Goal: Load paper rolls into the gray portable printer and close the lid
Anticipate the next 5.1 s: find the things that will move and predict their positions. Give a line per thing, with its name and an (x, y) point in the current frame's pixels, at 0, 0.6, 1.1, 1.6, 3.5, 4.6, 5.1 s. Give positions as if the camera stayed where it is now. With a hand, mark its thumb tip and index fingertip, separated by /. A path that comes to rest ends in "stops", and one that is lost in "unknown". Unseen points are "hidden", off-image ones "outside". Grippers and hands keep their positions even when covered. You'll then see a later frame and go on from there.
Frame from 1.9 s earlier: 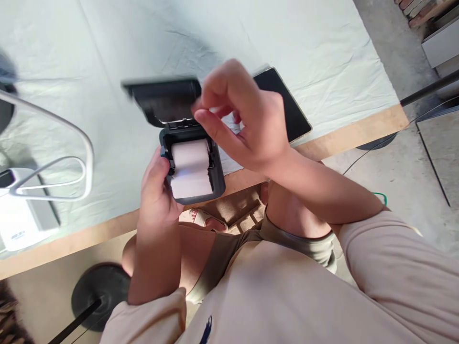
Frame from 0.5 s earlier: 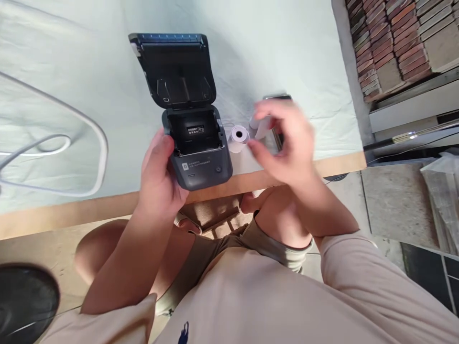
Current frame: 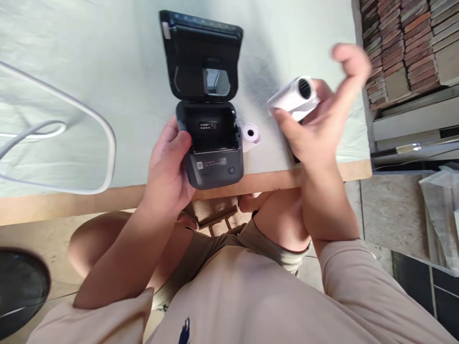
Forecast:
gray portable printer: (209, 139) (211, 141) (220, 145) (212, 152) (217, 140) (219, 146) (222, 147)
white paper roll with narrow core: (250, 136) (250, 136) (250, 136) (250, 136) (250, 136) (234, 147) (226, 154)
white paper roll with wide black core: (293, 98) (221, 153) (220, 167) (213, 187) (302, 84) (290, 100) (283, 109)
left hand: (190, 125)/(199, 115) (199, 132)/(203, 118) (224, 162)/(211, 126) (209, 155)/(207, 126) (190, 115)/(213, 123) (199, 127)/(212, 128) (205, 132)/(214, 127)
right hand: (273, 114)/(297, 70) (228, 156)/(221, 158) (265, 124)/(265, 81) (225, 163)/(223, 146) (280, 101)/(286, 72) unknown

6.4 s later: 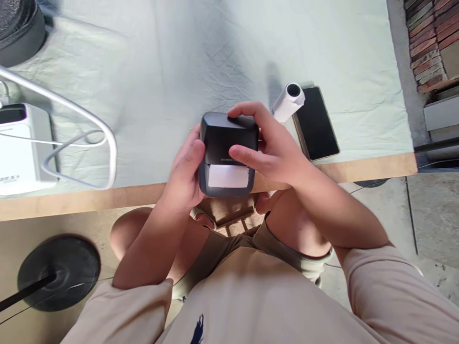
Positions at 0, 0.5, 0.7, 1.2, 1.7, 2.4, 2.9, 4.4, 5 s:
gray portable printer: (228, 153) (220, 150) (222, 150) (226, 148) (233, 145) (224, 145) (224, 144) (225, 143) (221, 156)
white paper roll with narrow core: (228, 176) (222, 181) (221, 181) (225, 169) (236, 150) (303, 110) (264, 133) stops
white paper roll with wide black core: (288, 102) (288, 102) (288, 102) (288, 102) (288, 102) (288, 102) (288, 106) (226, 153) (220, 187)
left hand: (202, 131)/(222, 127) (175, 124)/(219, 125) (175, 119)/(215, 121) (184, 123)/(222, 124) (206, 128)/(226, 131) (198, 129)/(220, 133) (196, 125)/(220, 130) (224, 159)/(217, 136) (217, 156)/(216, 137)
right hand: (225, 150)/(224, 120) (233, 161)/(218, 98) (232, 171)/(216, 97) (227, 158)/(242, 126) (246, 135)/(246, 132) (282, 121)/(287, 102) (272, 121)/(278, 98) (248, 137)/(241, 124) (224, 166)/(220, 142)

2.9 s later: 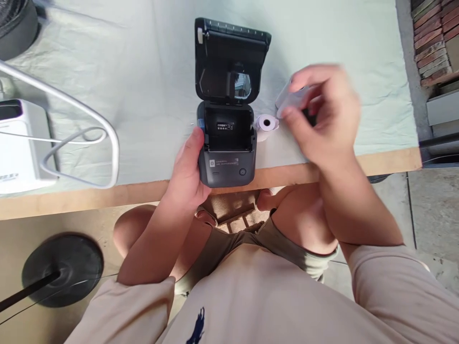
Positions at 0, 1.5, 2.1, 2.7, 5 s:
gray portable printer: (227, 139) (228, 138) (225, 151) (233, 143) (225, 134)
white paper roll with wide black core: (293, 98) (229, 148) (224, 182) (230, 169) hidden
left hand: (198, 119)/(223, 124) (227, 154)/(219, 131) (220, 150)/(219, 132) (190, 117)/(230, 114) (188, 116)/(219, 104)
right hand: (276, 114)/(282, 90) (253, 130)/(245, 116) (227, 160)/(223, 135) (240, 161)/(228, 116) unknown

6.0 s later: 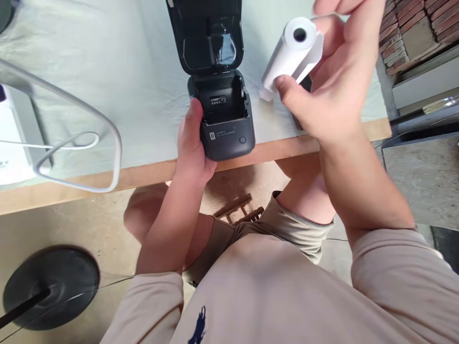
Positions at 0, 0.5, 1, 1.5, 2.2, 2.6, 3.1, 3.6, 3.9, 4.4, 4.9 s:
gray portable printer: (221, 107) (211, 113) (219, 113) (221, 122) (230, 128) (230, 116) (230, 115) (219, 107) (210, 104) (209, 104) (220, 111)
white paper roll with narrow core: (290, 57) (215, 105) (228, 128) (227, 143) (231, 149) (234, 119) (238, 119) (338, 17) (257, 102) (252, 111) (252, 111)
white paper roll with wide black core: (275, 78) (275, 78) (275, 78) (275, 78) (275, 78) (275, 78) (275, 78) (275, 78) (275, 78) (273, 78) (244, 82)
left hand: (197, 84)/(221, 89) (191, 90)/(210, 104) (233, 132)/(218, 105) (211, 105)/(214, 98) (198, 94)/(215, 111) (198, 96)/(216, 104) (215, 108)/(217, 96) (194, 99)/(203, 94) (176, 89)/(204, 84) (176, 87)/(204, 77) (197, 99)/(207, 94)
right hand: (259, 89)/(287, 13) (232, 108)/(217, 106) (244, 74)/outside (221, 117)/(210, 90) (237, 130)/(213, 91) unknown

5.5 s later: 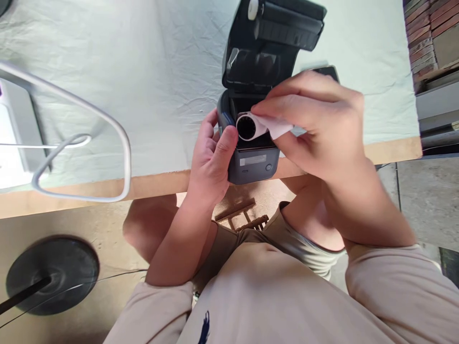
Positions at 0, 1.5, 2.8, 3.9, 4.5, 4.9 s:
gray portable printer: (250, 129) (254, 134) (261, 133) (228, 120) (231, 117) (240, 127)
white paper roll with narrow core: (288, 116) (288, 116) (288, 116) (288, 116) (281, 117) (274, 114)
white paper roll with wide black core: (260, 126) (262, 162) (261, 150) (355, 70) (298, 95) (298, 95)
left hand: (232, 118)/(231, 109) (257, 159)/(238, 111) (232, 112)/(249, 113) (194, 107)/(220, 100) (195, 103)/(228, 94) (214, 107)/(236, 110)
right hand: (274, 121)/(250, 123) (325, 79)/(305, 37) (340, 105)/(357, 121) (322, 101)/(353, 54) (262, 136)/(268, 104) (265, 120)/(280, 73)

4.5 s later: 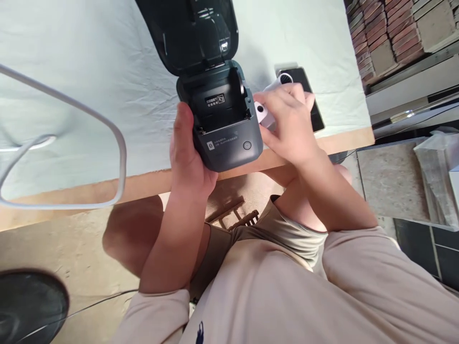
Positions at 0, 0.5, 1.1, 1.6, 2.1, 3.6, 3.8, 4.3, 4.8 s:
gray portable printer: (219, 110) (228, 119) (236, 120) (233, 129) (236, 127) (222, 113) (219, 110) (222, 106) (230, 107)
white paper roll with narrow core: (263, 113) (258, 107) (247, 136) (239, 164) (246, 153) (296, 108) (263, 117) (263, 111) (263, 111)
white paper roll with wide black core: (281, 82) (281, 82) (281, 82) (281, 82) (281, 82) (281, 82) (281, 82) (283, 82) (319, 65)
left hand: (181, 95)/(215, 87) (201, 99)/(223, 102) (245, 140)/(231, 108) (218, 118)/(222, 104) (195, 103)/(221, 102) (186, 93)/(213, 98) (181, 92)/(213, 87) (185, 89)/(217, 86) (198, 77)/(232, 82)
right hand: (247, 130)/(250, 100) (250, 112)/(261, 68) unknown

